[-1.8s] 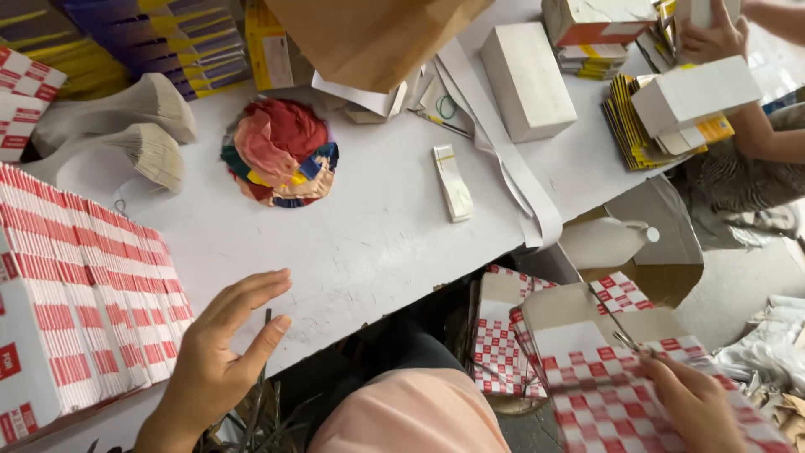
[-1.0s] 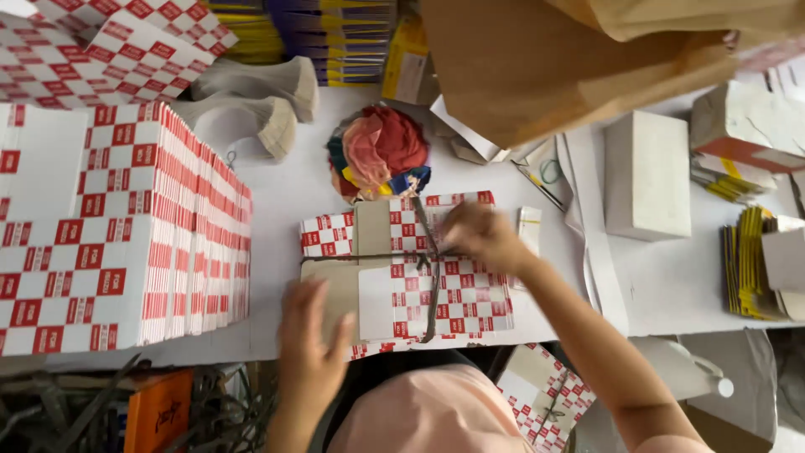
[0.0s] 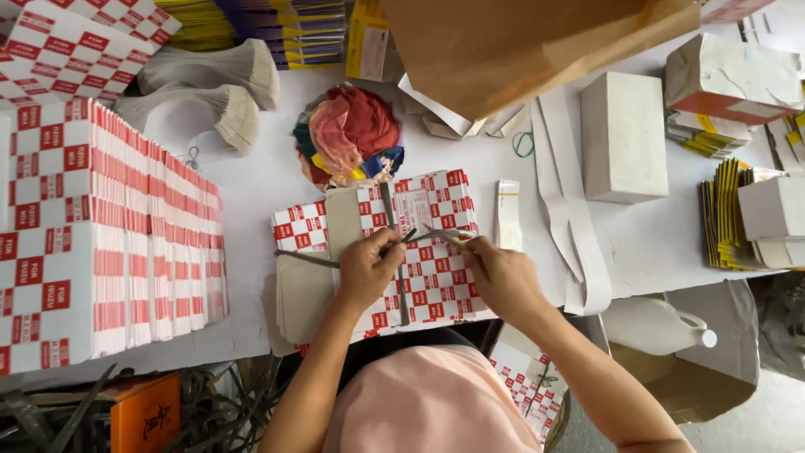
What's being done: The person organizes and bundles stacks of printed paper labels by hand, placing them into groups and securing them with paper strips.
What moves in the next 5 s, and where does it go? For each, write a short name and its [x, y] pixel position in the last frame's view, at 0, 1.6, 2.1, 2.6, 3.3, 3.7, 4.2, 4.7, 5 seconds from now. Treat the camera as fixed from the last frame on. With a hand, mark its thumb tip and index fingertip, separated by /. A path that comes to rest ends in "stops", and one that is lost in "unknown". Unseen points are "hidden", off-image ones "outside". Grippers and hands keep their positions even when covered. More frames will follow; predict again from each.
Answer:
stack of red-and-white checkered flat cartons: [375, 258] [384, 296] [321, 312] [363, 293] [365, 269] [354, 266] [354, 266] [356, 265] [360, 251]
dark binding strap: [398, 247] hidden hidden [261, 324] stops
small yellow-handled metal snips: [447, 235] [532, 174] stops
right hand: [474, 264]/[473, 257] [414, 256]/[405, 234] [389, 333]/[393, 274] [386, 337]/[395, 232] [524, 243]/[474, 212] [484, 205]/[461, 177] [462, 237]/[444, 238] [434, 219]/[413, 189] [588, 218]/[594, 203]

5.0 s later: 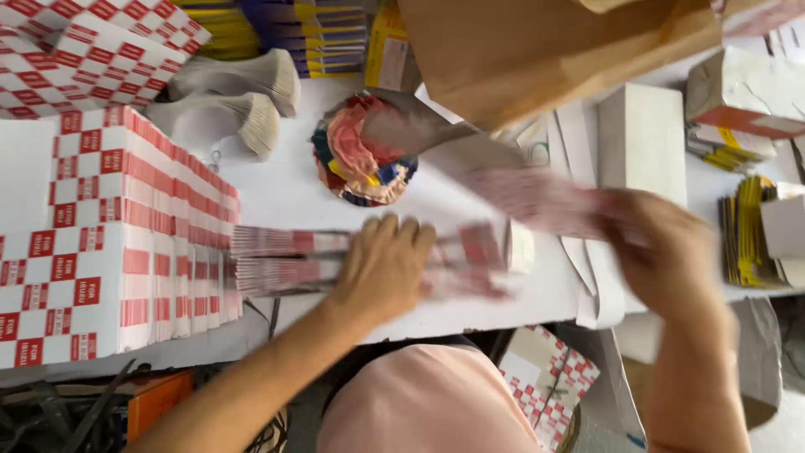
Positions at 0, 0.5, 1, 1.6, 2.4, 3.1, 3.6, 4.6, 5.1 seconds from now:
stack of red-and-white checkered flat cartons: [371, 262] [374, 235] [376, 236] [396, 262] [400, 284] [431, 323] [430, 337] [369, 303] [343, 313]
long white paper strip: hidden hidden hidden hidden hidden hidden hidden [591, 222] [606, 243]
left hand: [427, 285]/[424, 237] [455, 225]/[414, 138] [404, 228]/[409, 186] [371, 256]/[341, 231] [331, 327]/[264, 251] [264, 334]/[304, 271] [314, 353]/[317, 289] [299, 319]/[298, 302] [270, 344]/[263, 320]
right hand: [604, 226]/[610, 211] [423, 322]/[418, 308] [498, 228]/[427, 239] [493, 283]/[480, 254] [514, 314]/[493, 266] [517, 270]/[496, 244] [503, 293]/[487, 287] [541, 252]/[543, 242] [621, 245]/[628, 244]

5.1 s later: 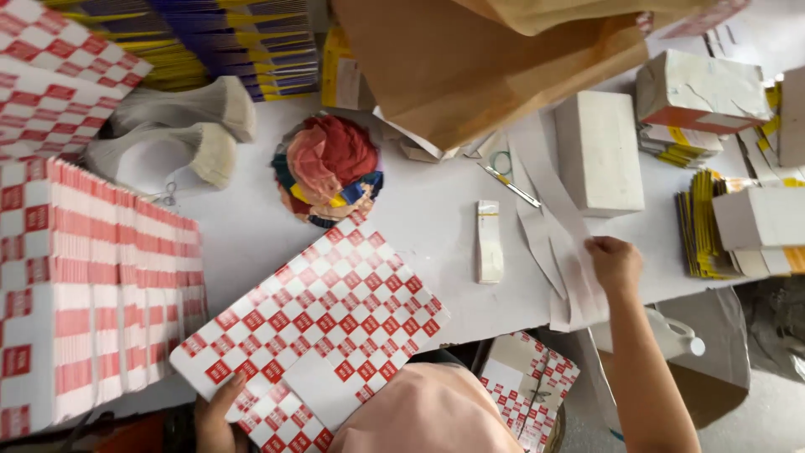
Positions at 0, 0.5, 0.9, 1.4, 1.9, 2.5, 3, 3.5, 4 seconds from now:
stack of red-and-white checkered flat cartons: [314, 333] [317, 343] [303, 367] [303, 373] [295, 365] [292, 376] [285, 379] [280, 382] [277, 388]
long white paper strip: [572, 239] [433, 193] [368, 62] [366, 242] [348, 141] [370, 206] [371, 179] [388, 216] [388, 230]
left hand: [238, 375]/[229, 349] [245, 382]/[237, 364] [236, 436]/[217, 420] [240, 444]/[218, 438] outside/[226, 450] [227, 451]/[201, 439] outside/[201, 440] outside/[209, 449] outside
right hand: [587, 239]/[593, 237] [457, 206]/[439, 146] [396, 115]/[370, 40] [407, 259]/[383, 232] [362, 128]/[341, 51] [395, 242]/[380, 196] [392, 211]/[389, 164] [404, 276]/[416, 241] [418, 275]/[415, 278]

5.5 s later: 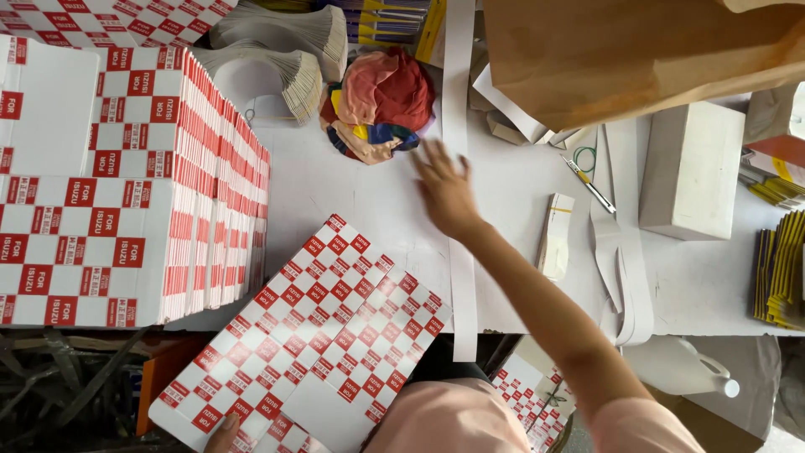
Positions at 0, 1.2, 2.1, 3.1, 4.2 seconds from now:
stack of red-and-white checkered flat cartons: [306, 346] [335, 366] [465, 268] [462, 226] [465, 226]
left hand: [224, 439]/[213, 422] outside/[242, 425] [389, 310]/[372, 253] [406, 198]/[392, 206] [458, 285]/[471, 200]
right hand: [417, 186]/[414, 152] [468, 355]/[445, 300] [519, 299]/[523, 272] [538, 253]/[528, 248] [546, 287]/[561, 264]

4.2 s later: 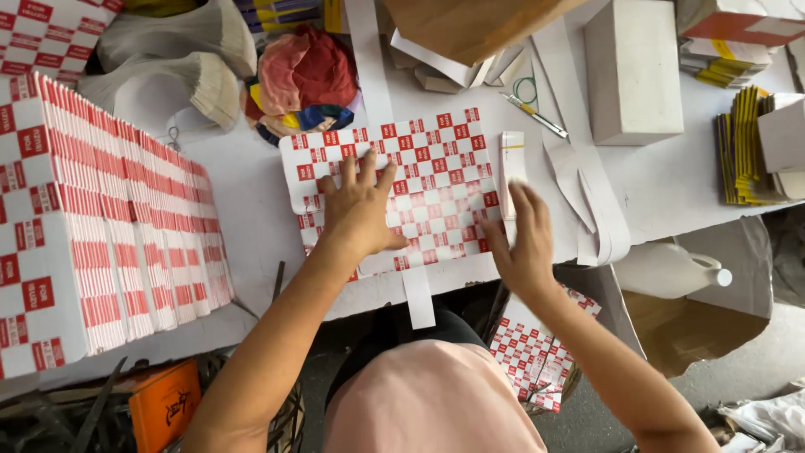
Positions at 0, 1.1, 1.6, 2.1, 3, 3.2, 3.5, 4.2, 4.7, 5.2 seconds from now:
stack of red-and-white checkered flat cartons: [392, 191] [396, 189] [390, 189] [382, 190] [383, 187] [385, 185] [385, 193] [385, 184] [378, 181] [383, 187]
long white paper strip: [375, 88] [379, 97] [377, 78] [382, 92] [381, 69] [387, 151] [389, 162] [387, 144] [389, 151] [392, 166]
left hand: [402, 250]/[392, 165] [399, 243]/[389, 161] [412, 223]/[372, 153] [409, 223]/[368, 155] [409, 221]/[372, 157] [409, 221]/[372, 156] [406, 230]/[384, 162] [406, 221]/[384, 162] [402, 239]/[389, 188] [403, 242]/[391, 191]
right hand: [485, 229]/[494, 203] [414, 197]/[423, 189] [381, 110]/[399, 66] [385, 120]/[399, 106] [381, 76]/[395, 79] [411, 158]/[404, 149] [417, 208]/[401, 201] [399, 240]/[432, 167] [403, 222]/[427, 172] [506, 197]/[521, 199]

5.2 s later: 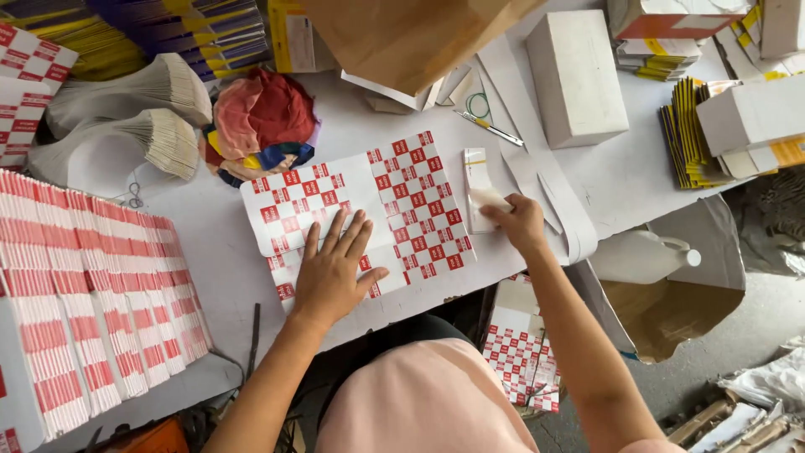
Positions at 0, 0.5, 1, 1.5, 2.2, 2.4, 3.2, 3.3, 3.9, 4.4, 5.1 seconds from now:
long white paper strip: [365, 201] [366, 201] [366, 199] [365, 198] [366, 195] [367, 195] [367, 195] [366, 195] [364, 189] [359, 189] [360, 181]
banded pack of adhesive strips: [479, 190] [481, 183] [496, 174] [501, 174] [491, 180] [490, 178] [487, 172] [487, 172] [450, 184] stops
small piece of clear tape: hidden hidden hidden hidden hidden hidden hidden hidden [420, 200] [381, 248] [379, 240]
left hand: [387, 271]/[368, 222] [389, 273]/[369, 224] [389, 271]/[370, 223] [390, 272]/[370, 223] [389, 271]/[370, 222] [390, 270]/[371, 222] [390, 269]/[371, 221] [389, 269]/[370, 221] [388, 264]/[367, 216] [377, 269]/[360, 212] [386, 269]/[356, 208]
right hand: [483, 210]/[498, 209] [493, 186]/[487, 179] [488, 207]/[488, 176] [507, 199]/[511, 187] [500, 170]/[516, 170] [504, 165]/[496, 174] [487, 188]/[493, 173] [487, 191]/[495, 179] [440, 203]/[435, 170] [385, 244]/[375, 213] [383, 242]/[375, 210]

